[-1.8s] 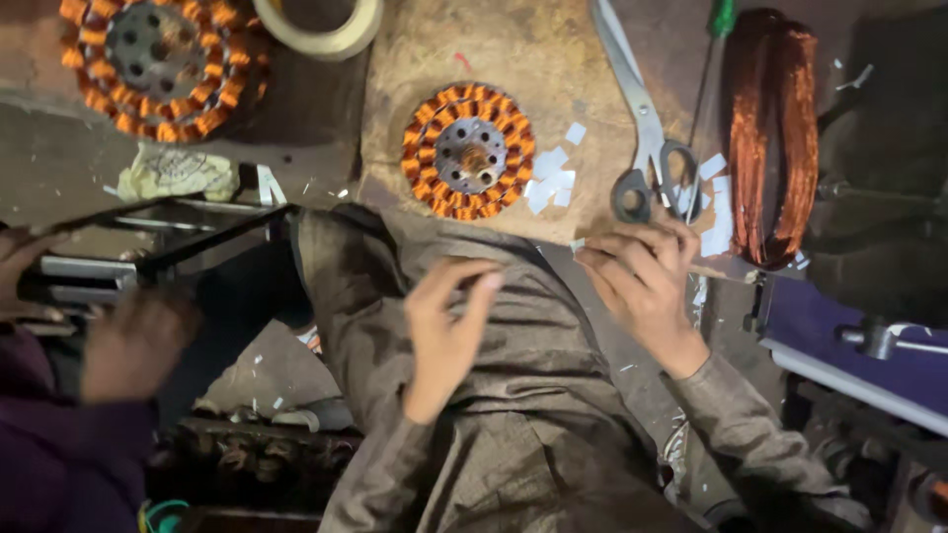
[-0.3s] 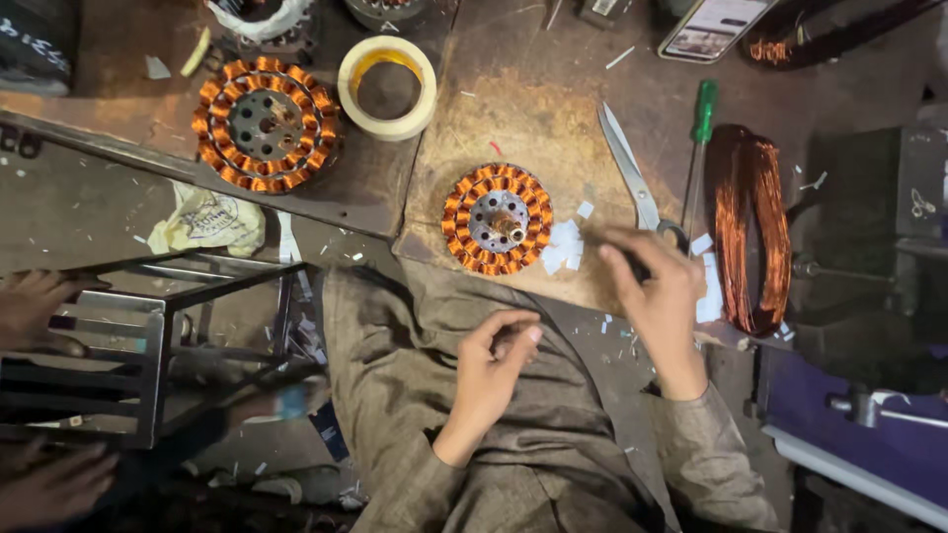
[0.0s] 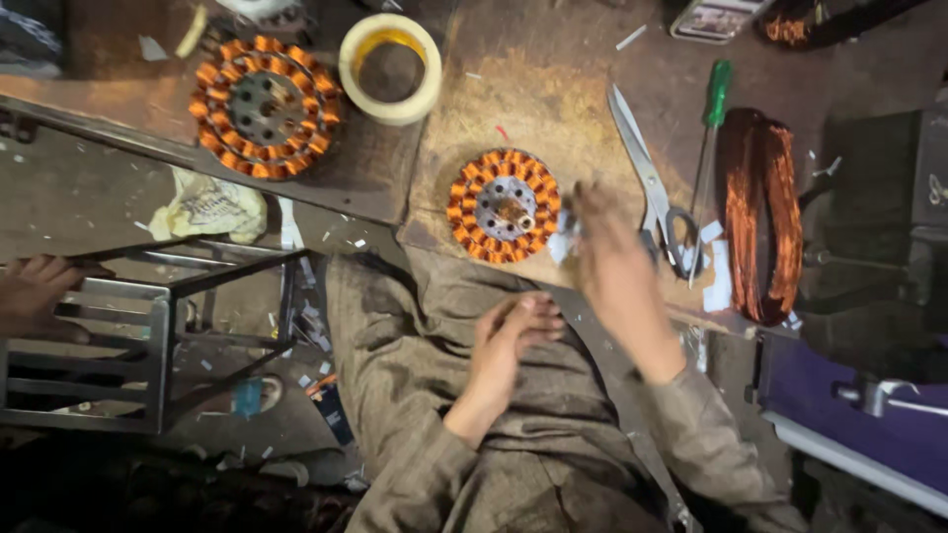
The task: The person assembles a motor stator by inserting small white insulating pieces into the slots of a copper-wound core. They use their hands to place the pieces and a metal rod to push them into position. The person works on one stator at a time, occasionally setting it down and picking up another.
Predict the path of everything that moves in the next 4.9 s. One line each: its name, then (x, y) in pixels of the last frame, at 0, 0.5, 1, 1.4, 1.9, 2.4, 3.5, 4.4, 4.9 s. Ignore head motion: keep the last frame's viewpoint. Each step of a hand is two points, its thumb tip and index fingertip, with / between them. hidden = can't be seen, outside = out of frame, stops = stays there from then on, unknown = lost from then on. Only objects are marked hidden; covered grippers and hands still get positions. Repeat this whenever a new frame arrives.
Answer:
copper-wound stator with protruding shaft: (504, 206) (504, 206) (504, 206) (504, 206) (504, 206) (519, 187) (573, 109) stops
copper-wound stator: (262, 108) (262, 108) (262, 108) (262, 108) (262, 108) (283, 127) (538, 256) (512, 214) (513, 215)
bunch of small white insulating pieces: (561, 237) (528, 306) (509, 315) (541, 290) (594, 249) stops
left hand: (523, 307)/(544, 306) (524, 279)/(550, 283) (507, 281)/(516, 298) (630, 256)/(610, 258) (452, 243)/(442, 220) (356, 159)/(196, 75) (532, 268)/(512, 244) (496, 192)/(485, 166) (558, 332)/(553, 314)
right hand: (584, 249)/(580, 212) (562, 314)/(563, 286) (563, 315)/(568, 304) (643, 232)/(647, 223) (632, 240)/(642, 234) (526, 178)/(533, 165) (553, 265)/(573, 241) (576, 314)/(601, 276) (587, 339)/(593, 327)

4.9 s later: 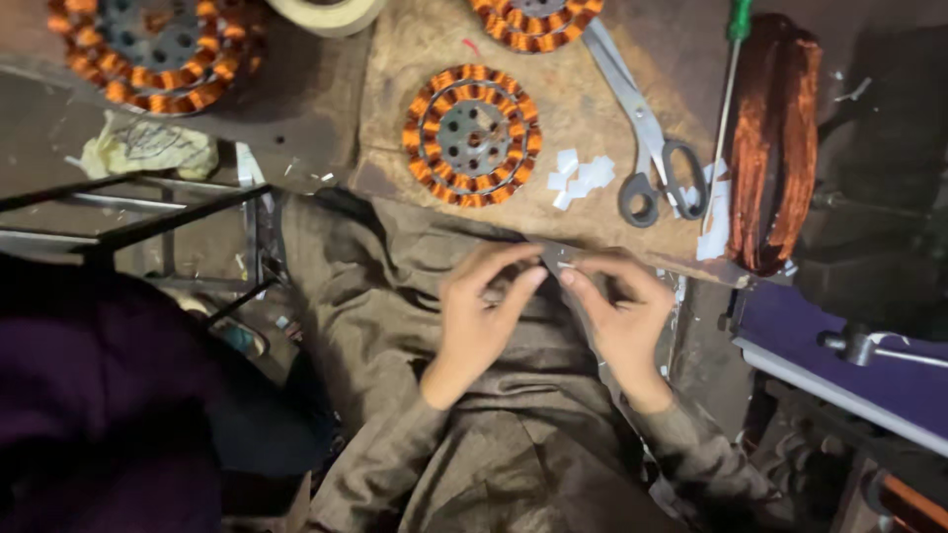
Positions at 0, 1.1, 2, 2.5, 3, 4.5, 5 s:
copper-wound stator: (471, 135) (471, 135) (495, 133) (524, 211) (537, 218) (499, 124) (499, 124)
small white insulating piece: (564, 265) (542, 285) (619, 190) (560, 232) hidden hidden hidden
small white insulating piece: hidden hidden hidden hidden hidden (581, 253) (550, 269)
left hand: (534, 273)/(529, 252) (538, 294)/(529, 283) (494, 112)/(442, 83) (519, 236)/(517, 221) (539, 243)/(549, 241) (503, 199)/(484, 181) (534, 272)/(528, 263)
right hand: (568, 276)/(576, 264) (550, 287)/(550, 274) (626, 193)/(634, 189) (567, 240)/(574, 233) (572, 238)/(571, 224) (587, 258)/(594, 253) (563, 273)/(555, 259)

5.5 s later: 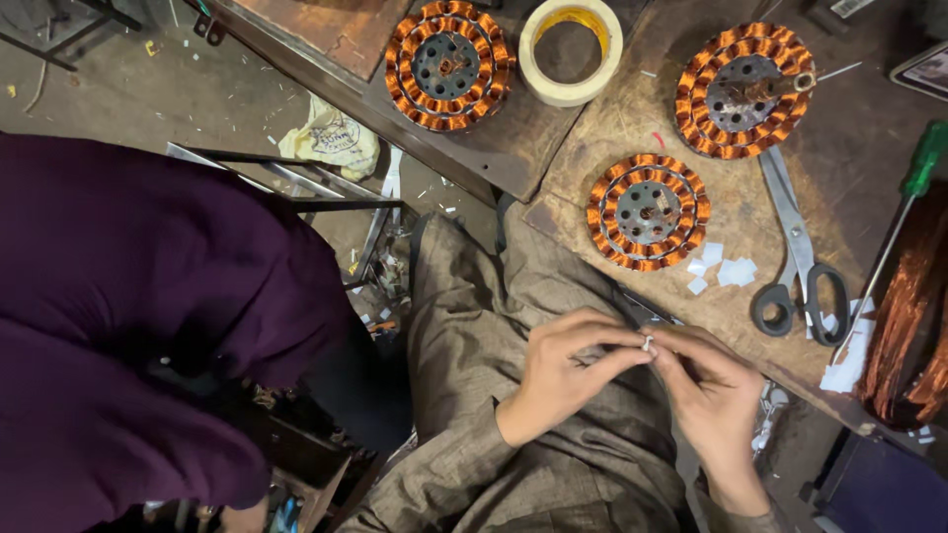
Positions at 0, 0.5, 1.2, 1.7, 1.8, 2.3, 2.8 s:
copper-wound stator: (647, 210) (647, 210) (680, 263) (668, 266) (666, 263) (687, 260) (675, 263)
small white insulating piece: (647, 343) (690, 331) (696, 286) (683, 296) (685, 290) (707, 270) (701, 275)
left hand: (640, 355)/(636, 335) (634, 279)/(601, 235) (658, 280)/(664, 254) (652, 293)/(666, 286) (656, 295)/(672, 288) (668, 280)/(693, 271) (680, 280)/(678, 233)
right hand: (657, 348)/(656, 332) (696, 328)/(699, 325) (709, 295)/(720, 291) (691, 305)/(706, 291) (697, 296)/(710, 287) (715, 282)/(725, 271) (716, 292)/(725, 276)

